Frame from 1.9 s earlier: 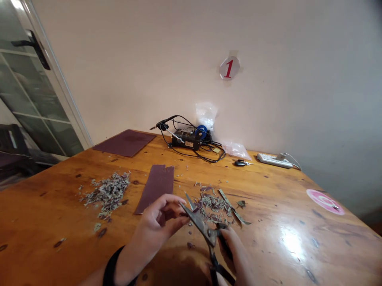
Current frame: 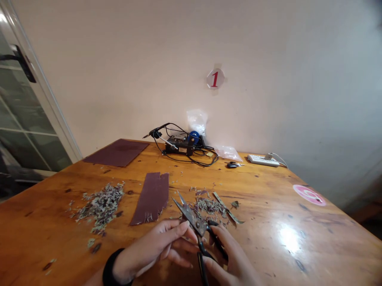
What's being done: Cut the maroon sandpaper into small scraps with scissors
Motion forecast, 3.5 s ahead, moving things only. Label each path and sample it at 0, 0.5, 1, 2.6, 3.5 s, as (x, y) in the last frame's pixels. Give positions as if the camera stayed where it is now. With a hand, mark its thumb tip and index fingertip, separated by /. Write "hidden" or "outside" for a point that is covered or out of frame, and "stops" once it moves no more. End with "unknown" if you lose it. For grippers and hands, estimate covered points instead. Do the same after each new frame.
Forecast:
left hand: (191, 223)/(193, 242) (191, 221)/(191, 240) (189, 219)/(190, 239) (186, 228)/(188, 257) (187, 219)/(187, 243)

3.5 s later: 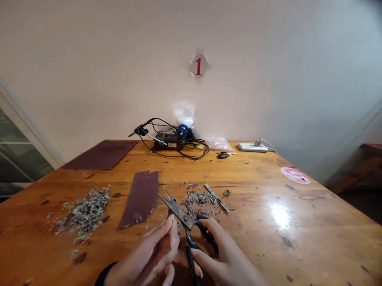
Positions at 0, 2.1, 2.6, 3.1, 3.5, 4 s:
black-handled metal scissors: (187, 224) (214, 211) (214, 211) (214, 211) (219, 208) (222, 205)
small maroon sandpaper strip: (171, 212) (179, 220) (179, 213) (181, 219) stops
left hand: (174, 218)/(176, 241) (168, 220)/(177, 217) (175, 221)/(180, 218) (173, 220)/(180, 214) (177, 225)/(179, 221) (178, 225)/(178, 224)
right hand: (194, 252)/(188, 232) (211, 217)/(202, 215) unknown

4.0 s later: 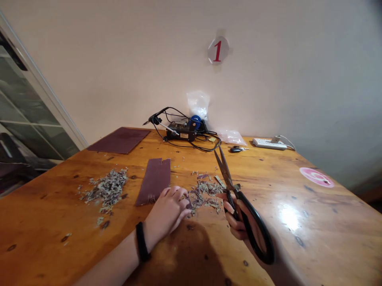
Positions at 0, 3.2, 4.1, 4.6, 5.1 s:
black-handled metal scissors: (235, 195) hidden (215, 222) (212, 223) (212, 223)
small maroon sandpaper strip: (189, 205) (185, 191) (192, 201) stops
left hand: (187, 208)/(187, 208) (184, 196)/(183, 199) (189, 206)/(187, 207) stops

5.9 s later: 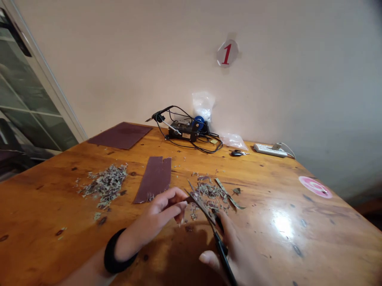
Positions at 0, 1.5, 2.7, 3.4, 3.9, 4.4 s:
left hand: (189, 203)/(185, 207) (186, 201)/(186, 204) (195, 204)/(187, 212) (198, 212)/(191, 223) (190, 204)/(187, 216) (187, 207)/(184, 217)
right hand: (199, 252)/(204, 225) (211, 258)/(210, 243) (213, 268)/(218, 262) (200, 253)/(213, 257) (211, 260)/(202, 245) (208, 266)/(207, 260)

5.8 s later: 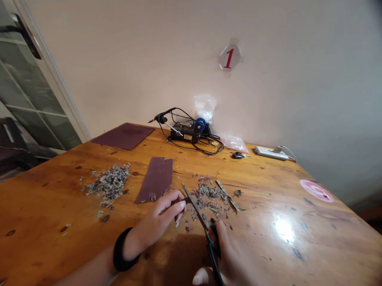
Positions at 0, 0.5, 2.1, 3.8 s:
black-handled metal scissors: (207, 230) (209, 212) (204, 199) (205, 201)
small maroon sandpaper strip: (187, 200) (189, 192) (193, 171) hidden
left hand: (185, 201)/(181, 214) (190, 194)/(192, 214) unknown
right hand: (187, 270)/(208, 240) (214, 231)/(213, 228) (205, 224)/(199, 214) (222, 212)/(225, 233)

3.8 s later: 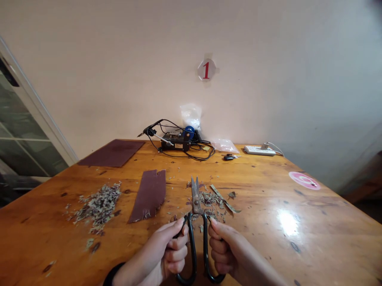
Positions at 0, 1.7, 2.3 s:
left hand: (188, 218)/(178, 233) (186, 213)/(178, 235) (183, 218)/(174, 243)
right hand: (214, 219)/(222, 240) (220, 216)/(224, 242) (227, 222)/(239, 251)

